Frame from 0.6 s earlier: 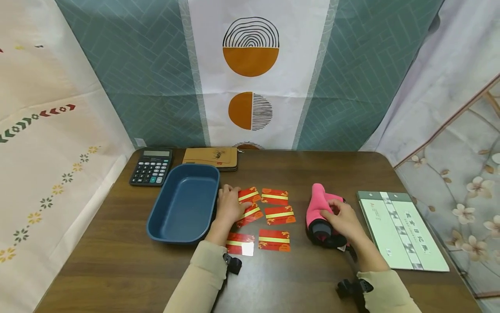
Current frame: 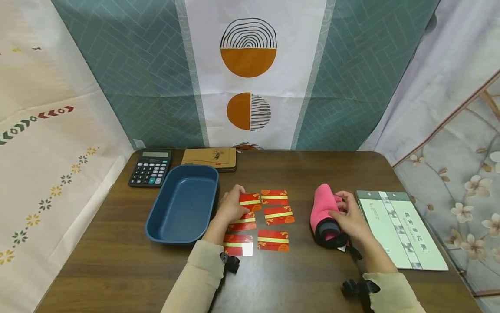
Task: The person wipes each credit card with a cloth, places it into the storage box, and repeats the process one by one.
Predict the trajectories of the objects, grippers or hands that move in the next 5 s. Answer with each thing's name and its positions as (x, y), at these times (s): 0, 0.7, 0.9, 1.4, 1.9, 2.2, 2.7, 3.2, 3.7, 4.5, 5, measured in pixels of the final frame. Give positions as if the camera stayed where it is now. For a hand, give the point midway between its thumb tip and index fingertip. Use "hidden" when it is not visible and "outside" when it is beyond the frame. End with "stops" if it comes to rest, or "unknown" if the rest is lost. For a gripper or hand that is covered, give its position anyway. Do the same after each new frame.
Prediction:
pink and dark gray cloth: (326, 215) (339, 219) (338, 218) (334, 220) (331, 215) (329, 209) (312, 211) (292, 211) (302, 207) (293, 212) (302, 209)
red credit card with gold stripe: (248, 203) (251, 200) (251, 199) (255, 200) (258, 201) (261, 198) (271, 197) (271, 199) (276, 198) stops
left hand: (245, 203) (248, 198) (248, 198) (250, 199) (253, 199) (252, 195) (258, 194) (269, 195) (265, 195) (268, 197) (263, 196)
right hand: (329, 205) (344, 204) (342, 205) (332, 209) (330, 195) (328, 190) (311, 192) (289, 194) (301, 192) (293, 197) (300, 194)

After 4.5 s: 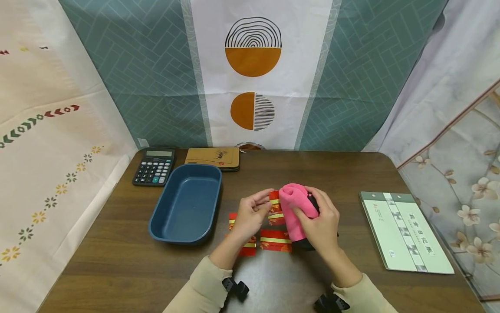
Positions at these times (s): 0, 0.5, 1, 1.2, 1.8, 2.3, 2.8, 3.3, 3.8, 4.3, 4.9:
pink and dark gray cloth: (297, 212) (305, 210) (290, 213) (297, 210) (316, 206) (303, 208) (294, 211) (290, 208) (296, 205) (303, 205) (301, 207)
red credit card with gold stripe: (276, 201) (279, 200) (276, 201) (274, 202) (275, 195) (277, 195) (276, 190) (269, 194) (274, 196) stops
left hand: (271, 197) (267, 196) (273, 197) (269, 196) (260, 196) (266, 198) (267, 197) (271, 193) (271, 195) (269, 194) (264, 194)
right hand: (296, 197) (304, 195) (289, 199) (297, 196) (317, 189) (303, 193) (293, 201) (290, 198) (294, 195) (299, 193) (299, 196)

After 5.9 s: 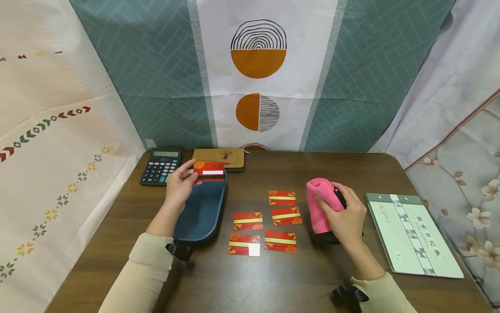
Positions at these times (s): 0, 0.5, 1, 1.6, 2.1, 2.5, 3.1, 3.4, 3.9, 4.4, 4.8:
pink and dark gray cloth: (323, 207) (320, 208) (325, 209) (329, 211) (329, 212) (327, 215) (327, 216) (327, 215) (319, 211) (312, 208) (296, 212)
red credit card with gold stripe: (209, 171) (211, 188) (209, 191) stops
left hand: (194, 167) (199, 179) (202, 178) (253, 181) (271, 194) (276, 198) (274, 199) (271, 193) (276, 187) (280, 191) (281, 195)
right hand: (323, 190) (321, 191) (325, 192) (330, 194) (329, 196) (327, 198) (327, 199) (326, 198) (318, 193) (309, 192) (296, 197)

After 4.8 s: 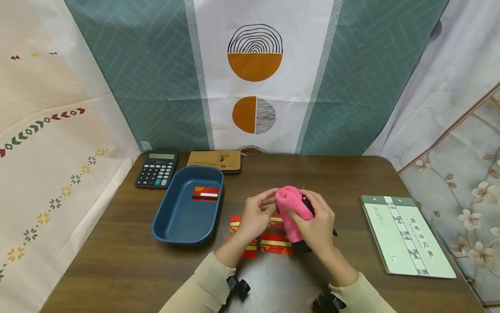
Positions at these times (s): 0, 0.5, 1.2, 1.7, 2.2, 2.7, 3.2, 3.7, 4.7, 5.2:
pink and dark gray cloth: (293, 214) (303, 209) (306, 212) (294, 214) (304, 217) (319, 210) (317, 210) (309, 213) (290, 220) (308, 213)
left hand: (278, 197) (274, 197) (272, 196) (277, 198) (272, 199) (268, 198) (267, 197) (266, 192) (272, 195) (270, 196)
right hand: (293, 199) (302, 195) (304, 198) (291, 201) (303, 203) (320, 194) (319, 194) (307, 196) (289, 207) (306, 198)

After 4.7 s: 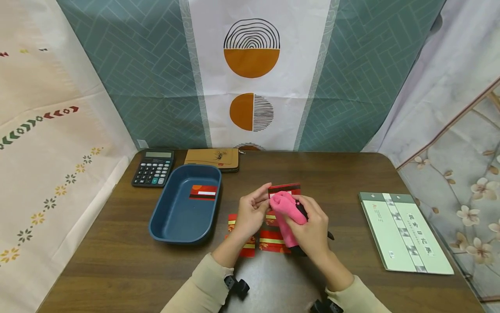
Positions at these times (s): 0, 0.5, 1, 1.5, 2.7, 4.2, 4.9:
pink and dark gray cloth: (287, 218) (306, 211) (287, 212) (302, 209) (308, 210) (312, 216) (313, 217)
red credit card with gold stripe: (284, 190) (280, 198) (296, 187) (279, 197) (263, 188) (201, 190) (203, 192)
left hand: (270, 193) (268, 194) (274, 197) (268, 197) (251, 183) (187, 184) (203, 178)
right hand: (286, 205) (304, 196) (285, 199) (301, 194) (307, 195) (313, 199) (314, 200)

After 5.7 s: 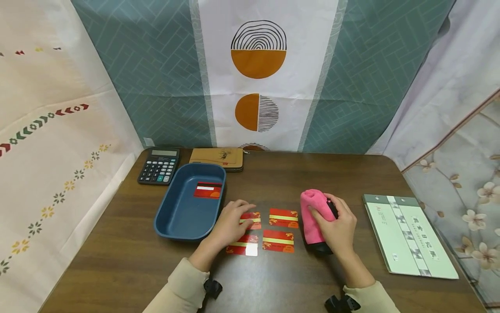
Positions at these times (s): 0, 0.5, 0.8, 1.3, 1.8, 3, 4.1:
pink and dark gray cloth: (316, 218) (315, 219) (316, 218) (315, 219) (315, 219) (304, 211) (291, 213)
red credit card with gold stripe: (249, 221) (260, 220) (260, 220) (259, 219) (258, 214) (280, 197) (300, 188)
left hand: (252, 214) (259, 217) (257, 219) (256, 220) (256, 211) (267, 195) (275, 198)
right hand: (316, 202) (315, 202) (316, 201) (315, 201) (315, 202) (303, 196) (291, 199)

